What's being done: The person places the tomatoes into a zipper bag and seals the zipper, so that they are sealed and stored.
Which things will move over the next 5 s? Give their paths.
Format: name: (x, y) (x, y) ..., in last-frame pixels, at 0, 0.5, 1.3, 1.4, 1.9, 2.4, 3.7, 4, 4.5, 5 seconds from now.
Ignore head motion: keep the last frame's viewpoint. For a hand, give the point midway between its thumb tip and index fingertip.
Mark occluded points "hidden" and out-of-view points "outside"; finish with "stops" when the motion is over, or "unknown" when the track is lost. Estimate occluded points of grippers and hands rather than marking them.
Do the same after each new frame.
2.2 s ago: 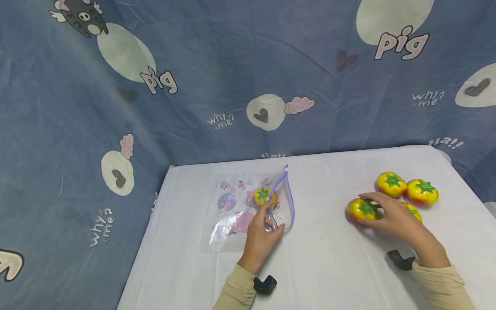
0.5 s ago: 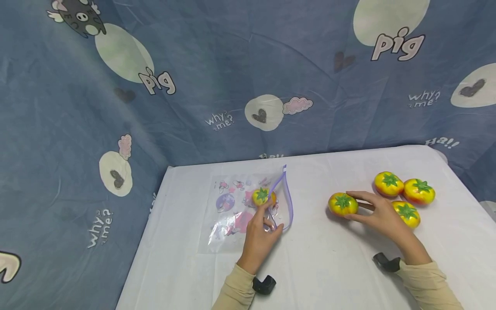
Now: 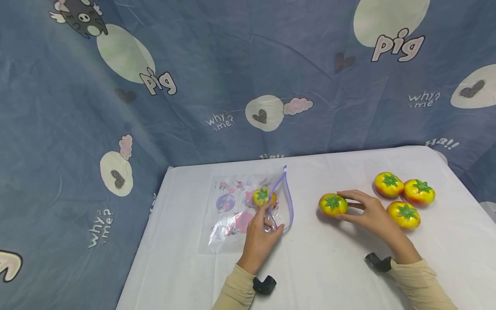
yellow-red tomato with green top: (263, 197) (263, 197) (263, 197) (263, 197) (263, 197) (257, 198) (251, 201) (250, 201) (245, 200) (243, 200)
yellow-red tomato with green top: (332, 205) (316, 203) (294, 201) (293, 201) (287, 201) (282, 202) (277, 206) (275, 206) (270, 205) (266, 205)
right hand: (328, 204) (312, 202) (291, 200) (289, 201) (282, 200) (278, 201) (278, 204) (275, 206) (269, 205) (266, 204)

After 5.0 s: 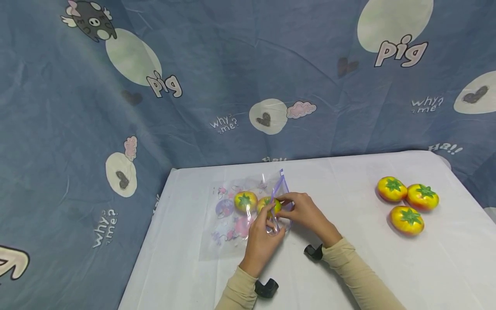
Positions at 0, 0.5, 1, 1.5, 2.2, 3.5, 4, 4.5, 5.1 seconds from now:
right hand: (269, 207) (267, 206) (266, 207) (274, 205) (295, 200) (364, 185) (383, 183) (382, 188) (380, 188)

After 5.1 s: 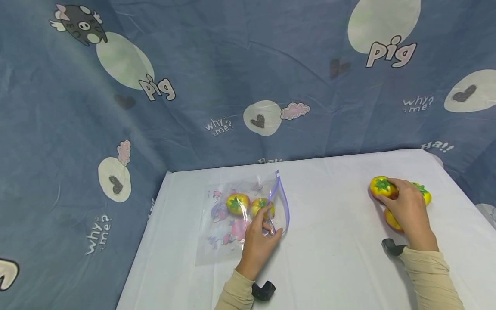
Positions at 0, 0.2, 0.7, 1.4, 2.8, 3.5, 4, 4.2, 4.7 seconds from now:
yellow-red tomato with green top: (262, 208) (262, 208) (262, 208) (262, 208) (262, 208) (255, 215) (250, 220) stops
yellow-red tomato with green top: (384, 188) (381, 187) (365, 189) (336, 196) (290, 209) (280, 213) (276, 214) stops
right hand: (374, 187) (371, 187) (355, 189) (329, 195) (285, 209) (273, 213) (267, 214) (267, 214) (274, 211)

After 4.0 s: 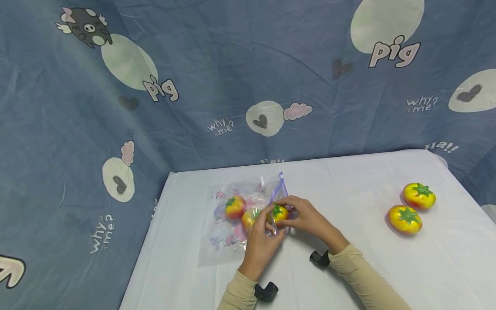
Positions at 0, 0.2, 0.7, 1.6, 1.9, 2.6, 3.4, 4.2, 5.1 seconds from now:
yellow-red tomato with green top: (253, 220) (252, 221) (252, 221) (249, 225) (246, 228) stops
yellow-red tomato with green top: (278, 214) (278, 214) (278, 213) (268, 211) (265, 212) (261, 213) (264, 211) stops
right hand: (269, 214) (269, 214) (276, 212) (267, 212) (265, 213) (264, 214) (280, 211) (308, 208) (358, 205)

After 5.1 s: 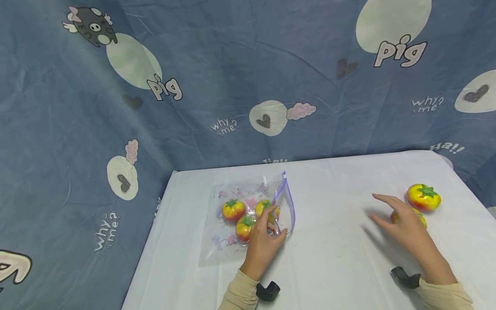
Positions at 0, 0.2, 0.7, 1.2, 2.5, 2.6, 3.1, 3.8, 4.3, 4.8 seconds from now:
yellow-red tomato with green top: (409, 220) (409, 220) (409, 220) (408, 219) (376, 214) (372, 214) (356, 212) (331, 209) (317, 208) (299, 212)
right hand: (362, 206) (373, 207) (398, 211) (399, 214) (369, 213) (367, 213) (351, 212) (326, 209) (311, 208) (293, 210)

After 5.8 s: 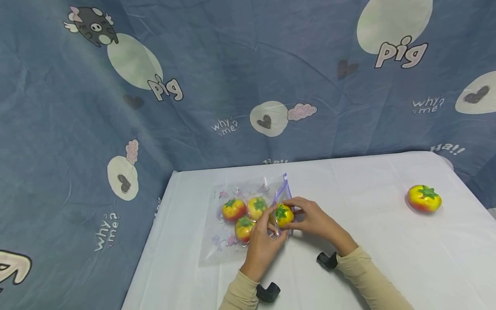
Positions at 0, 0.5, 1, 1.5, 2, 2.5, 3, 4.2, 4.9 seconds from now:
yellow-red tomato with green top: (283, 215) (280, 216) (272, 217) (265, 216) stops
right hand: (277, 215) (279, 214) (271, 216) (267, 216) (267, 217) (273, 213) (290, 206) (364, 191) (413, 191)

